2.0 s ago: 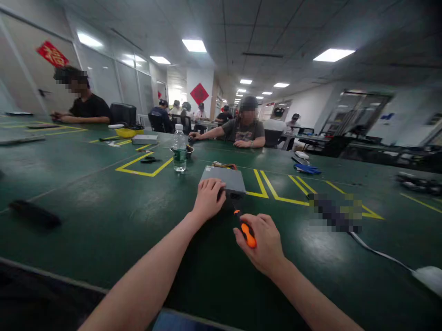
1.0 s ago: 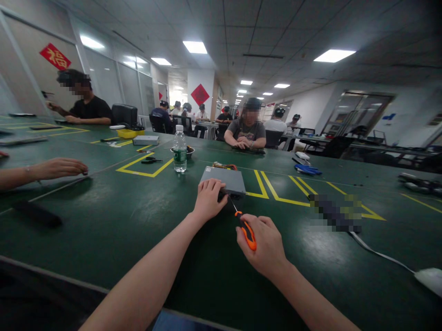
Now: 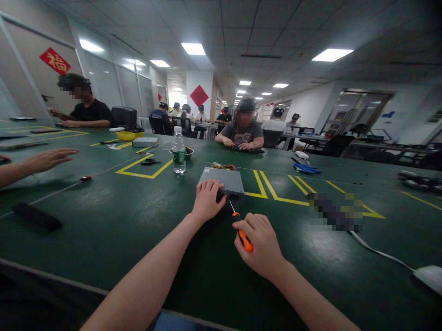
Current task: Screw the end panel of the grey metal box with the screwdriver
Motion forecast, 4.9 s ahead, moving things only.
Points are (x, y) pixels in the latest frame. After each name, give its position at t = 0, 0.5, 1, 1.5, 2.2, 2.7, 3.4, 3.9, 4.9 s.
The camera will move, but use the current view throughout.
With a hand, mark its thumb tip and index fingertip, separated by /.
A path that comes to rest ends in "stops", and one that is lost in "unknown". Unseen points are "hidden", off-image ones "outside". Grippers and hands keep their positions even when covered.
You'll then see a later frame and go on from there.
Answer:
orange and black screwdriver: (240, 227) (240, 227) (241, 227) (254, 226) stops
right hand: (239, 233)/(235, 229) (237, 232)/(235, 227) (240, 233)/(236, 228) (251, 229)/(249, 227) (249, 229)/(248, 227) (248, 228)/(247, 225) (251, 226)/(252, 220) (251, 226)/(251, 221) (247, 228)/(247, 224)

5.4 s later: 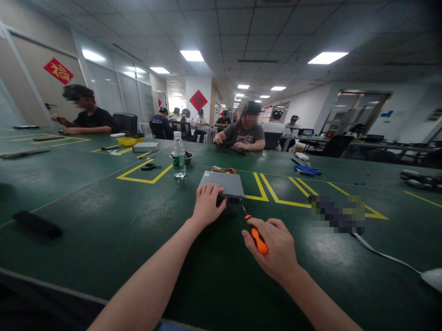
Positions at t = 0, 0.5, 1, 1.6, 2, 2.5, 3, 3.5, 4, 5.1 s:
orange and black screwdriver: (253, 228) (252, 227) (254, 226) (249, 230) (241, 229) (245, 225) (246, 225) (237, 230) (236, 231) (239, 228)
right hand: (247, 231)/(247, 224) (248, 231)/(247, 223) (250, 230)/(249, 224) (246, 236)/(246, 231) (240, 234)/(238, 229) (244, 226)/(247, 225) (245, 229)/(247, 227) (236, 237)/(233, 235) (233, 241)/(232, 237) (237, 235)/(235, 225)

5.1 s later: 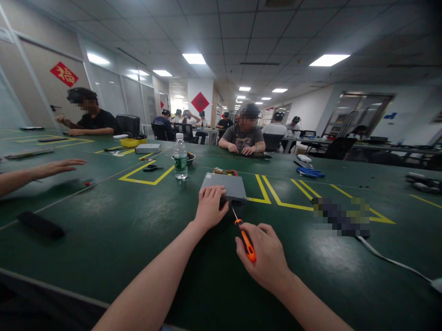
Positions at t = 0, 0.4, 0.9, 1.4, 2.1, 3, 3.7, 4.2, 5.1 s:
orange and black screwdriver: (242, 232) (243, 232) (240, 235) (239, 238) (261, 237) (259, 235) (254, 235) (255, 237) (251, 237)
right hand: (240, 239)/(238, 229) (239, 240)/(238, 227) (238, 243)/(236, 233) (239, 244)/(234, 238) (257, 241)/(257, 239) (255, 238)/(255, 234) (246, 243)/(248, 235) (250, 242)/(253, 242) (247, 246)/(248, 244)

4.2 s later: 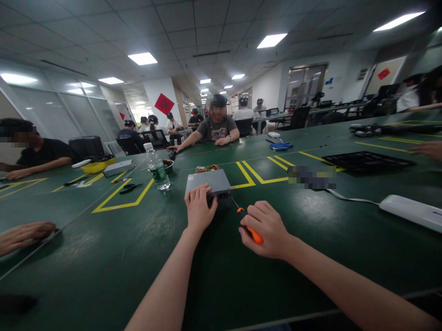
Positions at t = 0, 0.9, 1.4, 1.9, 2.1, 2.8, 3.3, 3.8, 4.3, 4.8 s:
orange and black screwdriver: (246, 222) (243, 224) (239, 226) (242, 223) (247, 213) (246, 220) (246, 220) (246, 218) (239, 224) (235, 224)
right hand: (242, 228)/(245, 227) (241, 233)/(242, 231) (240, 237)/(238, 233) (241, 232)/(240, 229) (246, 220)/(243, 215) (243, 227)/(243, 224) (241, 228)/(242, 223) (242, 225)/(242, 219) (239, 231)/(236, 227) (234, 232)/(232, 228)

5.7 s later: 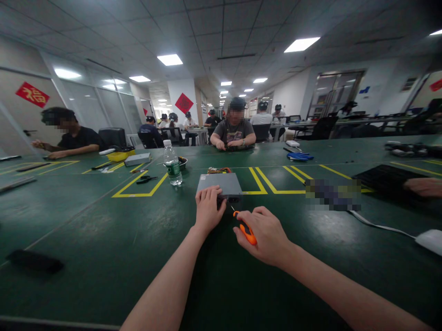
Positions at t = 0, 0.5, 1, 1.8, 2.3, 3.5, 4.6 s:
orange and black screwdriver: (241, 222) (241, 224) (244, 225) (242, 226) (244, 224) (238, 232) (256, 224)
right hand: (236, 230)/(236, 223) (237, 232)/(236, 220) (242, 230)/(240, 220) (236, 234)/(237, 228) (239, 230)/(239, 222) (238, 241)/(233, 237) (255, 226)/(252, 225)

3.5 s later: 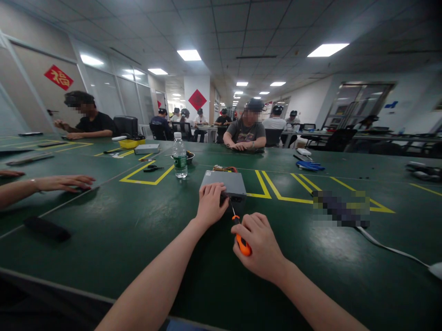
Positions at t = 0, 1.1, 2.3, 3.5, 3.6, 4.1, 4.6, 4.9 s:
orange and black screwdriver: (238, 230) (258, 224) (255, 231) (257, 231) (249, 234) (249, 234) (252, 233) (253, 232)
right hand: (236, 239)/(233, 234) (256, 226)/(253, 225) (253, 238)/(250, 230) (251, 234)/(252, 227) (247, 239)/(244, 235) (247, 239)/(244, 235) (247, 237)/(246, 233) (250, 234)/(250, 232)

